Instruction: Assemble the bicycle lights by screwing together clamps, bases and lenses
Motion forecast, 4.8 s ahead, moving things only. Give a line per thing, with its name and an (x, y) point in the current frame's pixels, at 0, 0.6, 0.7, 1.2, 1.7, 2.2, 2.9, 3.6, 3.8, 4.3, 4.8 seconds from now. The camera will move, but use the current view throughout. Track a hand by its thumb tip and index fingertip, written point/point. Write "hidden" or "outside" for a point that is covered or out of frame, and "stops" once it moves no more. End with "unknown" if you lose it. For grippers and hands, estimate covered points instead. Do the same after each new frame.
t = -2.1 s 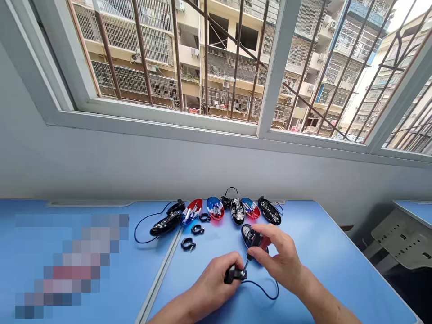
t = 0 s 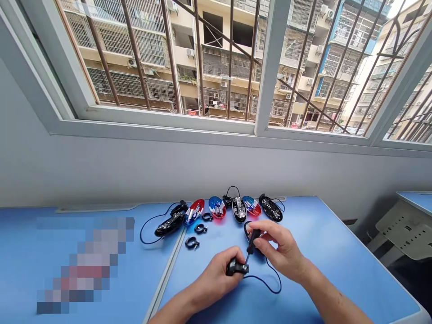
black-handled screwdriver: (252, 242) (253, 242) (252, 243) (255, 244) (255, 243) (252, 247) (252, 247) (253, 247) (254, 241) (254, 236) (262, 234)
black wired switch with clamp: (237, 267) (237, 267) (236, 268) (237, 267) (236, 266) (235, 266) (235, 268) (236, 267) (236, 263) (231, 259) (232, 264)
left hand: (238, 278)/(242, 270) (240, 277)/(241, 270) (240, 277)/(241, 270) (240, 277)/(242, 269) (239, 279)/(241, 270) (239, 278)/(241, 269) (239, 279)/(242, 270) (239, 279)/(242, 270) (240, 274)/(242, 264) (238, 252)/(238, 252) (242, 257)/(242, 252)
right hand: (257, 241)/(248, 229) (257, 242)/(248, 224) (260, 241)/(248, 223) (254, 244)/(251, 228) (253, 245)/(255, 235) (260, 244)/(249, 233) (258, 245)/(249, 233) (255, 247)/(250, 237) (251, 243)/(255, 237) (254, 238)/(256, 232) (263, 235)/(265, 230)

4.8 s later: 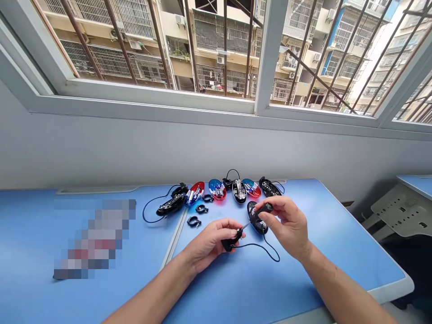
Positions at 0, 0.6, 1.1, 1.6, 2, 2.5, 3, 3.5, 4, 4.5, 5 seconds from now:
black-handled screwdriver: (261, 212) (252, 221) (250, 223) (247, 226) (244, 230) (244, 229) (245, 230) (248, 228) (249, 235) (249, 229) (249, 230)
left hand: (241, 234)/(241, 230) (239, 243)/(243, 235) (239, 245)/(242, 237) (238, 245)/(241, 242) (238, 246)/(243, 242) (238, 246)/(242, 241) (237, 245)/(242, 240) (239, 245)/(241, 242) (241, 245)/(242, 242) (239, 246)/(243, 240) (240, 246)/(240, 243)
right hand: (261, 214)/(263, 209) (253, 224)/(253, 215) (249, 227)/(248, 219) (248, 229)/(244, 220) (253, 231)/(239, 222) (255, 230)/(237, 219) (249, 233)/(235, 224) (245, 232)/(241, 222) (245, 242)/(242, 234) (259, 230)/(244, 223) (242, 237)/(244, 232)

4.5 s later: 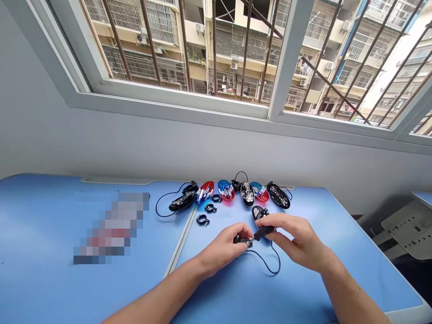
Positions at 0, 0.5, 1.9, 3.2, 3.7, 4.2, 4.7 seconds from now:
black-handled screwdriver: (262, 232) (261, 233) (284, 202) (279, 202) (283, 200) (284, 200) (281, 206)
black oval bicycle light with clamp: (262, 218) (262, 218) (262, 218) (253, 224) (254, 224) (255, 223) (260, 237)
black wired switch with clamp: (243, 241) (242, 241) hidden (181, 259) stops
left hand: (247, 248)/(251, 243) (248, 248)/(249, 245) (226, 257)/(225, 256) (255, 232)/(259, 218) (255, 225)/(265, 219) (257, 219)/(261, 221) (255, 227)/(256, 224)
right hand: (271, 233)/(257, 225) (255, 239)/(256, 234) (294, 191)/(288, 194) (289, 192)/(285, 195) (295, 189)/(291, 192) (296, 189)/(292, 192) (292, 196)/(289, 197)

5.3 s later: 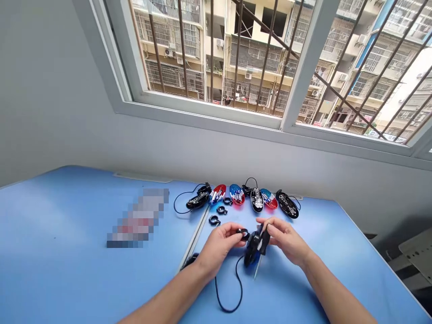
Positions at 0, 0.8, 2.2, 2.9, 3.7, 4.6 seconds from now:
black-handled screwdriver: (262, 247) (269, 250) (268, 257) (264, 248) (272, 228) (284, 223)
black oval bicycle light with clamp: (254, 248) (262, 246) (261, 250) (255, 243) (250, 238) (263, 237)
left hand: (247, 236)/(247, 232) (248, 241)/(248, 238) (247, 243)/(249, 243) (249, 239)/(248, 223) (254, 227)/(254, 224) (268, 237)/(271, 235)
right hand: (265, 227)/(265, 234) (267, 229)/(268, 235) (264, 237)/(267, 241) (266, 226)/(264, 233) (279, 216)/(274, 218) (285, 226)/(282, 219)

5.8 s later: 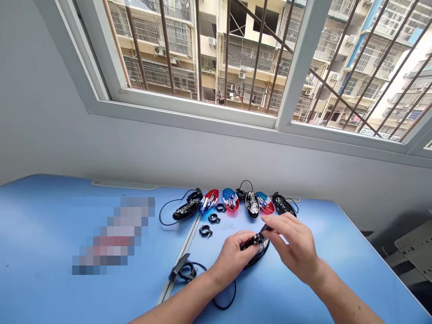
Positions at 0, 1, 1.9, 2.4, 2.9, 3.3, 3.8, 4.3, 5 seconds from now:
black oval bicycle light with clamp: (255, 250) (260, 251) (258, 257) (259, 255) (260, 251) (265, 255) stops
left hand: (261, 244)/(266, 248) (260, 248)/(267, 248) (264, 247)/(266, 258) (264, 249)/(269, 247) (263, 254)/(265, 250) (262, 265)/(262, 266) (264, 256)/(264, 266) (265, 256)/(265, 266) (269, 258)/(270, 265)

